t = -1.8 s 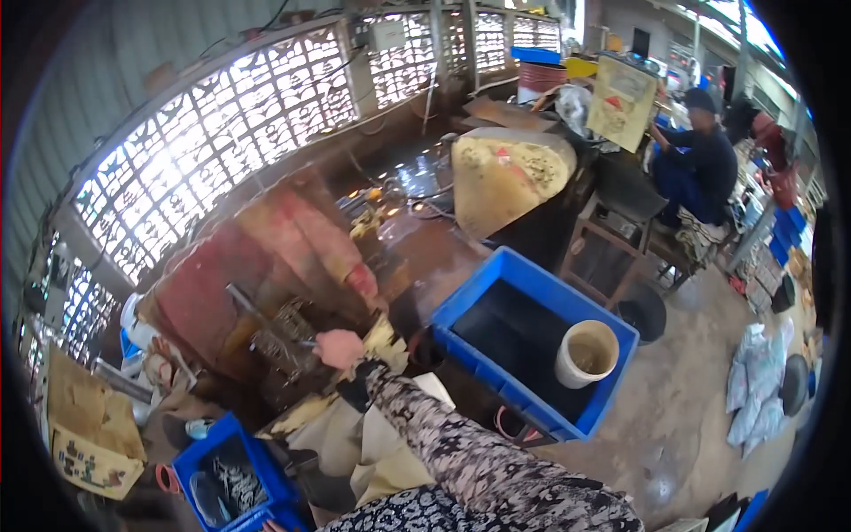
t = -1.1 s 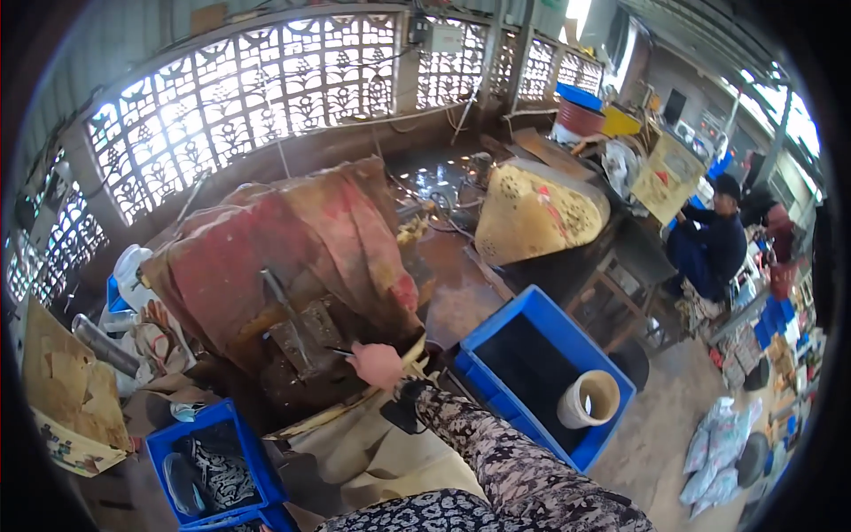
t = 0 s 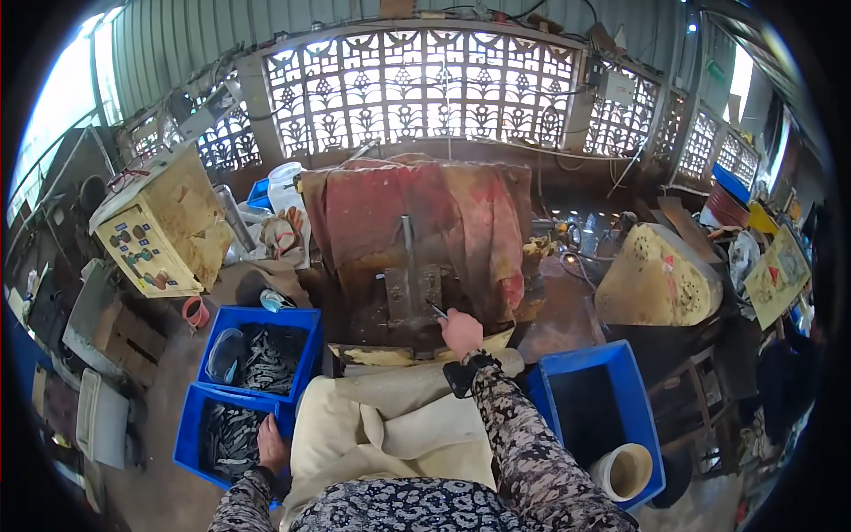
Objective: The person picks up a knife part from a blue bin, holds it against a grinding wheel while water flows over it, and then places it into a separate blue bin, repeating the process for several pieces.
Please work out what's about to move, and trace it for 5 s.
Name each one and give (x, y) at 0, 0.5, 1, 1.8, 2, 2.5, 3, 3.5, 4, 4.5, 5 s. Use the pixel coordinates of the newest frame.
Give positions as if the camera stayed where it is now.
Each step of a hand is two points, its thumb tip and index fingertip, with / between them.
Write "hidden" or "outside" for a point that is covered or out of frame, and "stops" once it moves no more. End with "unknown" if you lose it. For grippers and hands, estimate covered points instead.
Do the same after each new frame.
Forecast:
bunch of dark knife blanks: (439, 311) (439, 312) (452, 317) (445, 297) (446, 293) (446, 292) (444, 358) (482, 391) (537, 290) (509, 357) (533, 320)
left hand: (285, 436)/(270, 414) (294, 439)/(273, 418) (293, 448)/(278, 426) (341, 379)/(332, 372) (322, 358)/(319, 356) (394, 385)/(391, 388) (380, 389)/(378, 386) (346, 369)/(344, 363) (335, 339)/(324, 356) (286, 340)/(283, 339) (336, 357)/(335, 362)
right hand: (441, 320)/(452, 321) (442, 321)/(454, 325) (452, 323)/(464, 329) (443, 302)/(454, 300) (445, 300)/(455, 300) (442, 300)/(452, 301) (448, 366)/(454, 360) (500, 388)/(501, 383) (540, 302)/(547, 299) (496, 380)/(499, 372) (519, 323)/(520, 325)

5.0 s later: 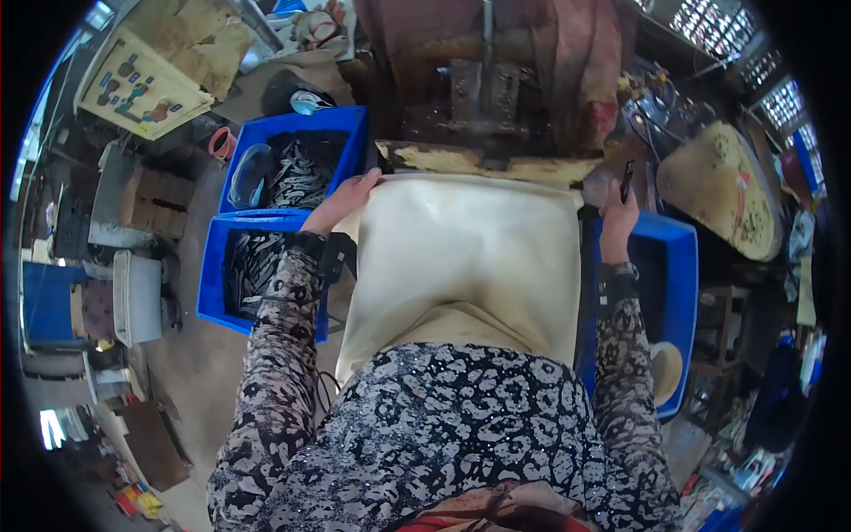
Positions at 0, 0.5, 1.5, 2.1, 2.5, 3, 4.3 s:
bunch of dark knife blanks: (626, 182) outside outside outside outside outside (504, 24)
left hand: (375, 178)/(374, 183) (375, 182)/(378, 178) (431, 128)/(434, 124) (443, 141)/(443, 143) (441, 142)/(440, 143) (442, 140)/(441, 144) (439, 134)/(438, 127)
right hand: (611, 179)/(609, 181) (518, 8)/(534, 6) outside outside outside outside (498, 36)/(516, 31)

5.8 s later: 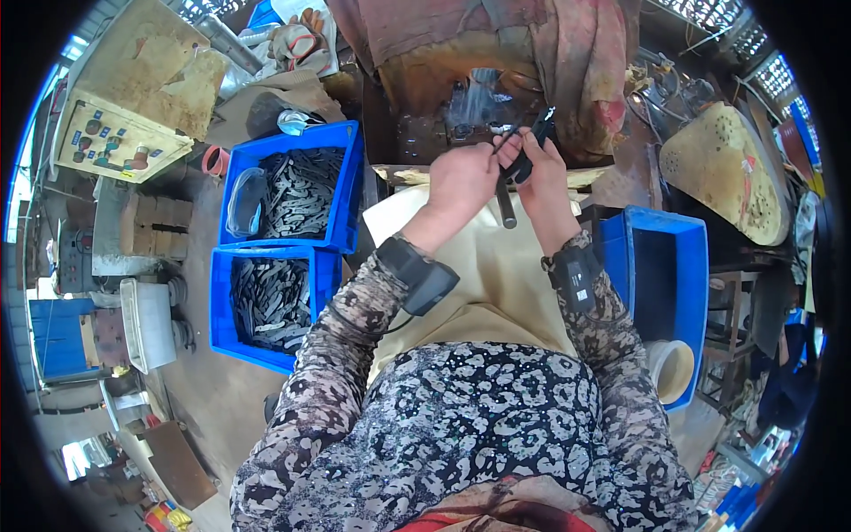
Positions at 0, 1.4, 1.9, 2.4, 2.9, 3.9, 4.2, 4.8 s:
bunch of dark knife blanks: (536, 137) (557, 124) (563, 132) (560, 129) (556, 129) (541, 119) (544, 117) (548, 113)
flat steel knife blank: hidden hidden hidden (280, 210) (302, 212) (469, 124) (472, 129) (381, 97)
left hand: (491, 156)/(483, 159) (310, 199)/(304, 207) (298, 188)/(284, 202) (296, 212)/(292, 216) (298, 210)/(300, 205) (440, 130)/(452, 123) (444, 134)/(458, 126) (379, 126)/(379, 111)
right hand: (528, 134)/(520, 131) (553, 137)/(560, 129) (558, 142)/(565, 135) (557, 140)/(564, 133) (552, 139)/(558, 132) (534, 134)/(533, 141) unknown

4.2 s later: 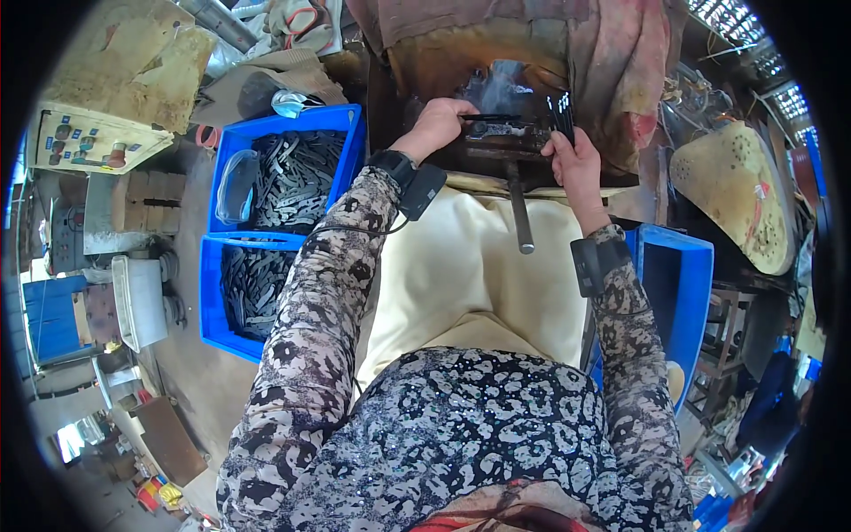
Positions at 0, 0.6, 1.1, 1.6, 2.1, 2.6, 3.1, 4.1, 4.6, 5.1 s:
flat steel knife blank: (488, 118) (398, 79) (294, 207) hidden hidden hidden hidden hidden hidden hidden
flat steel knife blank: hidden hidden hidden hidden hidden hidden hidden hidden (260, 243) (453, 96)
left hand: (459, 121)/(474, 114) (393, 110)/(394, 93) (291, 211)/(292, 199) (276, 275)/(278, 268) (310, 257)/(312, 249) (310, 260)/(312, 254) (310, 272)/(311, 251) (301, 274)/(303, 266) (258, 264)/(258, 265) (429, 105)/(438, 100)

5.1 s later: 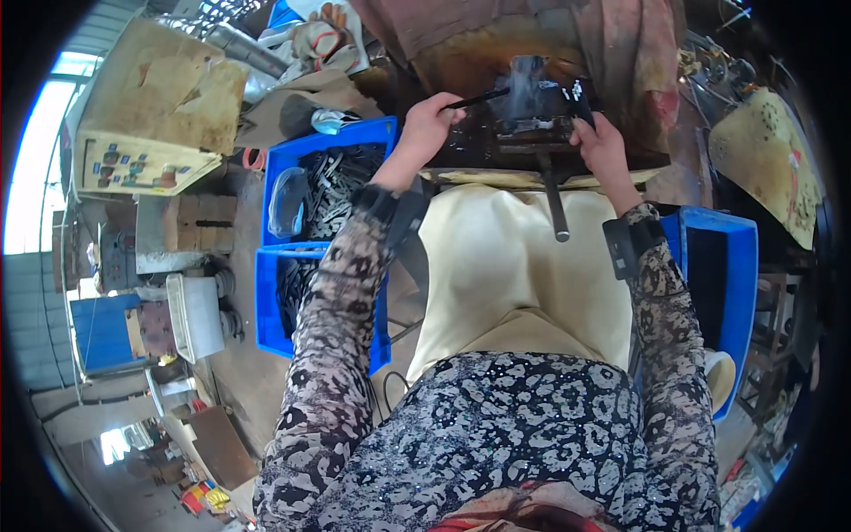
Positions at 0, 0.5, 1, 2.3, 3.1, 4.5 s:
bunch of dark knife blanks: (581, 105) (582, 106) (579, 105) (542, 5) outside (584, 109)
metal grinding jig with rod handle: (540, 144) (540, 144) (540, 144) (535, 100) (530, 90) (527, 93)
flat steel knife blank: (476, 100) (517, 117) (523, 120) hidden hidden hidden
left hand: (454, 112)/(462, 106) (496, 125)/(505, 115) (491, 124)/(509, 116) (466, 130)/(463, 128) (465, 137)/(463, 139) (458, 137)/(466, 131)
right hand: (575, 120)/(578, 130) (577, 124)/(578, 134) (576, 122)/(577, 131) (535, 21)/(547, 17) outside (581, 120)/(590, 120)

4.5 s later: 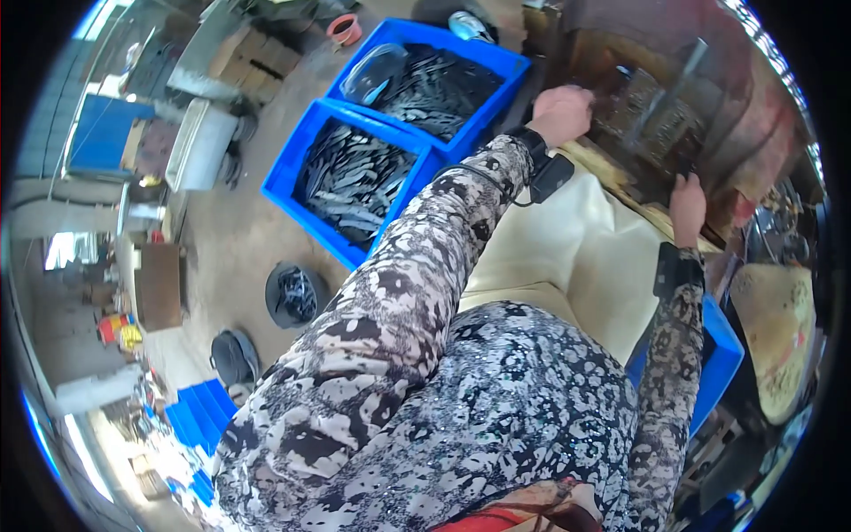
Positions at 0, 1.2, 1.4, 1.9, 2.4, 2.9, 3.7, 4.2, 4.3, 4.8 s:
flat steel knife blank: hidden hidden hidden hidden (378, 177) (369, 176) (410, 111) (453, 116) (470, 134) (634, 111)
left hand: (579, 113)/(588, 114) (391, 200)/(396, 194) (395, 200)/(389, 197) (383, 200)/(381, 200) (370, 195)/(370, 184) (365, 165)/(361, 158) (411, 135)/(399, 106) (450, 123)/(462, 106) (461, 123)/(474, 108) (606, 128)/(627, 122)

